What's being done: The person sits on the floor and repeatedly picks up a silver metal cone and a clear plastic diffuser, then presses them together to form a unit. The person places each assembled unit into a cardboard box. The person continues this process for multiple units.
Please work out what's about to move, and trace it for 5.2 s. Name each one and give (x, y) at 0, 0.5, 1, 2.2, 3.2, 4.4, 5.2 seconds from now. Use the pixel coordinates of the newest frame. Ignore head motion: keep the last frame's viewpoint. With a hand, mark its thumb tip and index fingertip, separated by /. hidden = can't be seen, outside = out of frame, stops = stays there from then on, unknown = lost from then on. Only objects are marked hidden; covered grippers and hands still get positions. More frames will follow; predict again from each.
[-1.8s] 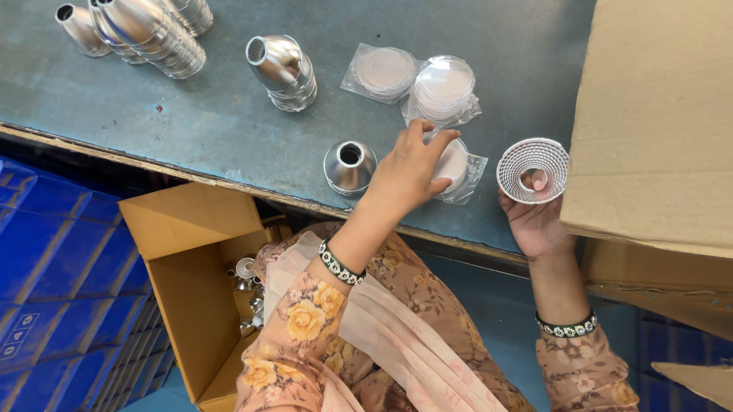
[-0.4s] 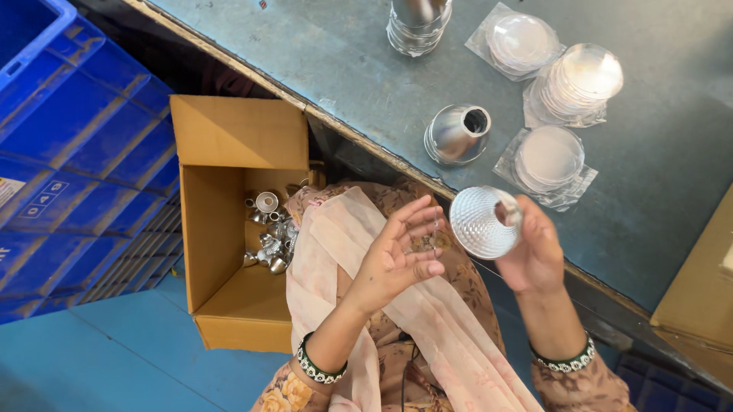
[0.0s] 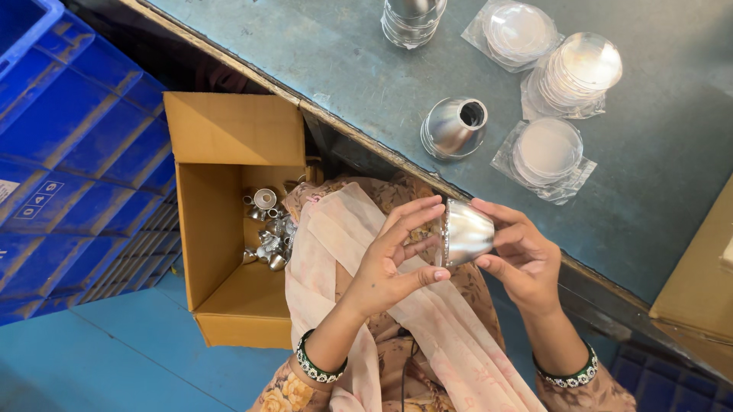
silver metal cone: (467, 233) (462, 247) (452, 255) (429, 244) (416, 260) (266, 253) hidden
clear plastic diffuser disc: (442, 236) (429, 246) (428, 253) (423, 244) (412, 260) (266, 253) hidden
left hand: (445, 276)/(440, 210) (430, 279)/(432, 211) (422, 295)/(430, 226) (433, 263)/(455, 239) (427, 261)/(424, 237) (260, 250)/(252, 249) (275, 232)/(263, 224)
right hand: (480, 261)/(487, 248) (470, 273)/(478, 266) (467, 280)/(473, 272) (424, 258)/(430, 209) (420, 279)/(431, 233) (347, 360)/(328, 323) (341, 381)/(341, 350)

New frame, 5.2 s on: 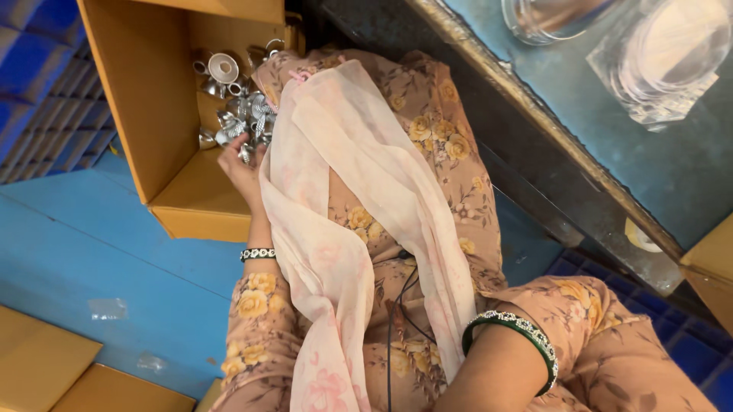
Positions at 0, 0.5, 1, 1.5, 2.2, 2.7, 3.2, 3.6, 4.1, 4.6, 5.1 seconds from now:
silver metal cone: (557, 14) (557, 14) outside outside outside outside outside (660, 108) (587, 165) (559, 197) (545, 203)
clear plastic diffuser disc: (678, 44) (678, 44) (678, 44) (678, 44) (678, 44) (723, 18) (594, 127) (538, 157) (563, 158) (527, 182) (518, 196)
left hand: (261, 145)/(246, 133) (311, 111)/(292, 89) (336, 126)/(318, 97) (374, 136)/(365, 115) (678, 96)/outside (722, 79)/outside (601, 135)/(592, 84) (567, 207)/(566, 106) (575, 221)/(581, 104) (537, 229)/(548, 127) (517, 243)/(535, 153)
right hand: (393, 373)/(395, 338) (579, 24)/outside (564, 2)/outside (635, 15)/outside outside outside outside outside/(689, 131) (577, 219)/(641, 164) (563, 231)/(598, 224) (562, 241)/(571, 245)

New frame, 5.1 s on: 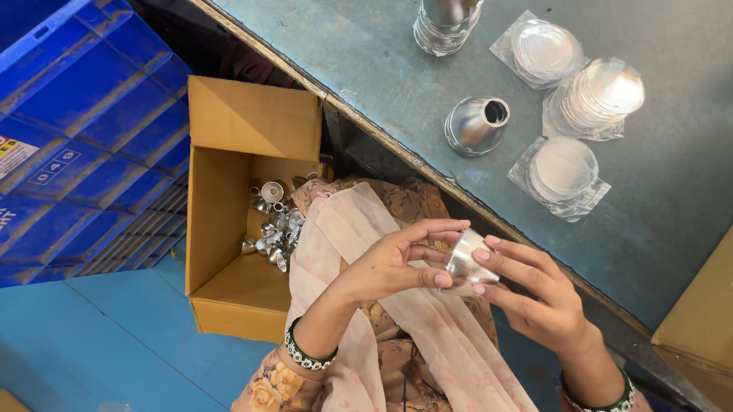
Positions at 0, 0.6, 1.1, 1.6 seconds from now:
silver metal cone: (473, 260) (467, 269) (442, 243) (456, 253)
clear plastic diffuser disc: (456, 255) (451, 265) (441, 245) (458, 267)
left hand: (445, 282)/(460, 225) (441, 284)/(460, 231) (453, 284)/(467, 239) (458, 278)/(445, 227)
right hand: (481, 284)/(478, 282) (476, 295)/(472, 289) (478, 282)/(485, 227) (466, 276)/(471, 243)

